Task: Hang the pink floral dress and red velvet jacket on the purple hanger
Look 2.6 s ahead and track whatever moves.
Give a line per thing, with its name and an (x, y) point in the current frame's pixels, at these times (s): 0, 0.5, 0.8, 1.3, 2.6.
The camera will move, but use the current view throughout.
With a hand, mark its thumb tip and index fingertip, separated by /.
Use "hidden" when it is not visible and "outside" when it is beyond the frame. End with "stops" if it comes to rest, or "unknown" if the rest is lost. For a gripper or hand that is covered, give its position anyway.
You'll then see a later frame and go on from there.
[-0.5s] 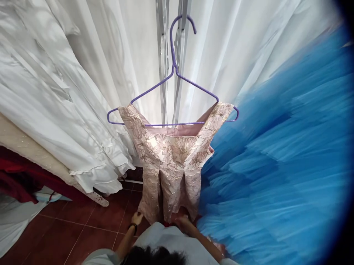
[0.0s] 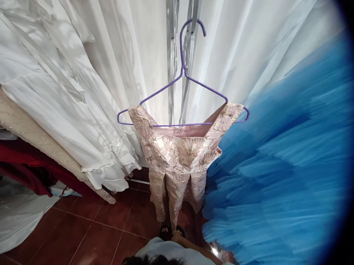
red velvet jacket: hidden (165, 207) (172, 200) (180, 207) (166, 203)

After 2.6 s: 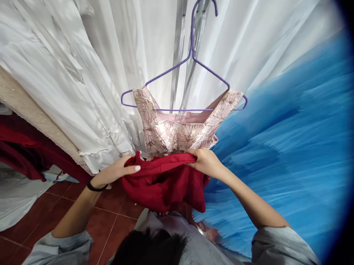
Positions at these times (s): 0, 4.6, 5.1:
red velvet jacket: (165, 180) (189, 103) (188, 101)
purple hanger: (190, 68) (190, 68) (190, 59)
left hand: (143, 167)/(144, 165) (181, 97)/(176, 87) (222, 112)/(218, 116)

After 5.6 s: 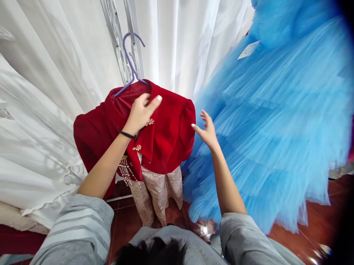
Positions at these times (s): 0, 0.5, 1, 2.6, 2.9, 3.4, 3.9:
left hand: (163, 99)/(158, 103) (154, 107)/(154, 109) (140, 124)/(132, 127) (128, 124)/(122, 130) (70, 124)/(71, 119) (80, 148)/(80, 150) (136, 127)/(138, 119)
right hand: (189, 124)/(193, 117) (197, 121)/(196, 120) (161, 143)/(162, 128) (178, 165)/(181, 168) (158, 121)/(157, 117) (131, 112)/(133, 113) (163, 139)/(172, 144)

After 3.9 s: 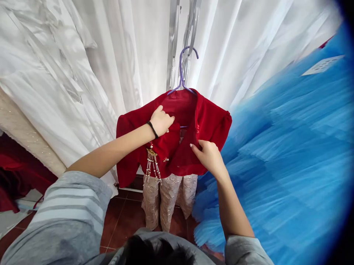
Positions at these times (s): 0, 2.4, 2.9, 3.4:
pink floral dress: (169, 191) (174, 173) (167, 166) (171, 167)
left hand: (168, 129)/(171, 122) (141, 170)/(148, 173) (143, 167)/(142, 170) (134, 117)/(126, 103)

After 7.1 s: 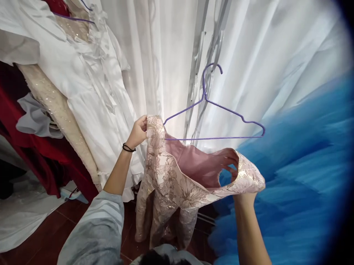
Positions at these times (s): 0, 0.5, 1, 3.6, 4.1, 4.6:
pink floral dress: (180, 188) (207, 181) (216, 179) (196, 176) stops
red velvet jacket: hidden hidden hidden hidden (185, 250) (185, 233)
left hand: (160, 132)/(155, 121) (164, 127)/(161, 127) (160, 131)/(159, 126) unknown

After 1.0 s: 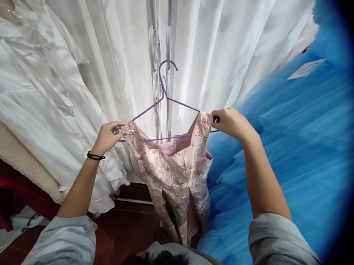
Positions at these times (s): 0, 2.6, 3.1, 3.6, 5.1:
pink floral dress: (176, 175) (160, 175) stops
red velvet jacket: hidden hidden (167, 245) (165, 229) (195, 193)

